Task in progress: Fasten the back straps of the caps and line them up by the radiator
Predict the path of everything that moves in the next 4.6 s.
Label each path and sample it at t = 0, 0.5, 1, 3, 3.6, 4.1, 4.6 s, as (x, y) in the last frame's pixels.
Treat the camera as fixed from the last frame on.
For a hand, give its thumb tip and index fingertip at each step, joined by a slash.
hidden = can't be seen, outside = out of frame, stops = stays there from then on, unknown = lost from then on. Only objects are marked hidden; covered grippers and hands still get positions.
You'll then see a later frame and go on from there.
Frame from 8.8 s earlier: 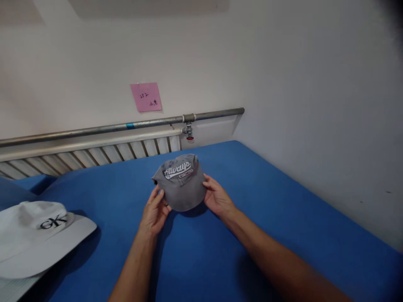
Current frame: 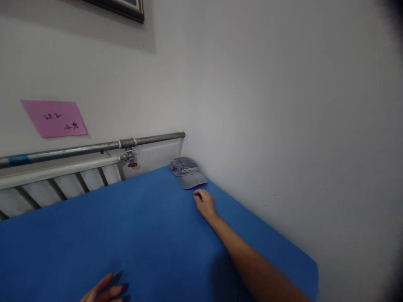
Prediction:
white baseball cap with CK logo: hidden hidden hidden (139, 291) outside outside outside
right hand: (197, 195)/(194, 193) (193, 193)/(190, 186) (197, 194)/(194, 186) (147, 267)/(147, 263) (138, 266)/(137, 263) outside outside

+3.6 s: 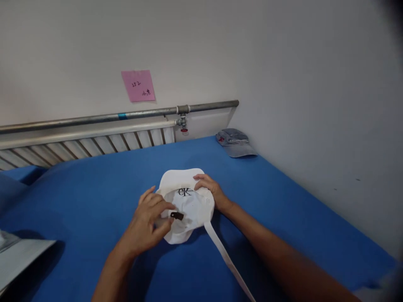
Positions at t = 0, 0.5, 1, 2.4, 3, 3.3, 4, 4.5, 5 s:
white baseball cap with CK logo: (185, 204) (174, 210) (175, 215) (176, 214) (176, 215) (177, 215) (177, 215) (178, 216) (179, 219)
left hand: (170, 216)/(176, 209) (149, 202)/(150, 200) (159, 208)/(157, 206) (159, 206)/(160, 202) (158, 206)/(160, 203) (159, 207)/(161, 203) (160, 207)/(161, 205) (162, 207)/(162, 206) (165, 209)/(164, 206)
right hand: (195, 194)/(194, 192) (208, 227)/(193, 235) (196, 206)/(186, 210) (178, 204)/(182, 208) (178, 206)/(179, 210) (178, 207)/(180, 211) (179, 207)/(180, 211) (177, 208)/(179, 211) (175, 208)/(176, 212)

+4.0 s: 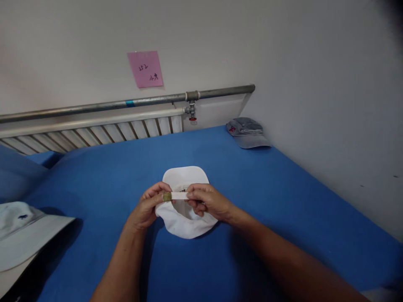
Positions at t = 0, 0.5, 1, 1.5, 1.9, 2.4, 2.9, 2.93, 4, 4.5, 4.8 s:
left hand: (168, 194)/(169, 192) (170, 194)/(170, 193) (173, 196)/(173, 193) (174, 197)/(173, 193) (177, 197)/(176, 194) (178, 197)/(176, 193) (176, 197)/(174, 193) stops

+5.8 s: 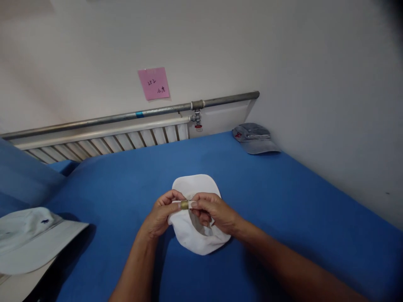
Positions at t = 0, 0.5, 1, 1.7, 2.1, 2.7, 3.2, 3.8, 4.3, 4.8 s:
left hand: (185, 204)/(182, 201) (186, 203)/(184, 200) (186, 201)/(184, 199) (186, 201)/(184, 198) (187, 205)/(184, 199) (188, 206)/(185, 200) (186, 204)/(184, 200) (190, 208)/(186, 202) (193, 212)/(189, 205) (186, 210)/(189, 202)
right hand: (192, 203)/(194, 207) (193, 205)/(194, 207) (193, 202)/(196, 205) (193, 202)/(196, 207) (194, 202)/(196, 206) (191, 205)/(194, 210) (197, 206)/(194, 201) (197, 208)/(193, 205) (193, 208)/(195, 210) (191, 214)/(195, 218)

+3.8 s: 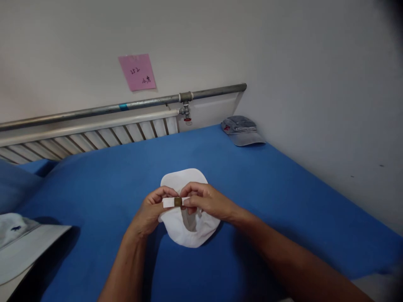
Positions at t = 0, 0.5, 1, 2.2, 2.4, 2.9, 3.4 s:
left hand: (178, 202)/(175, 196) (181, 205)/(178, 198) (174, 204)/(178, 195) (183, 209)/(180, 215) (184, 210)/(180, 218) (182, 212)/(179, 215) (175, 207)/(172, 213)
right hand: (185, 201)/(182, 198) (182, 201)/(183, 203) (180, 208)/(184, 211) (190, 201)/(193, 205) (190, 200)/(193, 204) (200, 203)/(199, 204) (207, 200)/(213, 205)

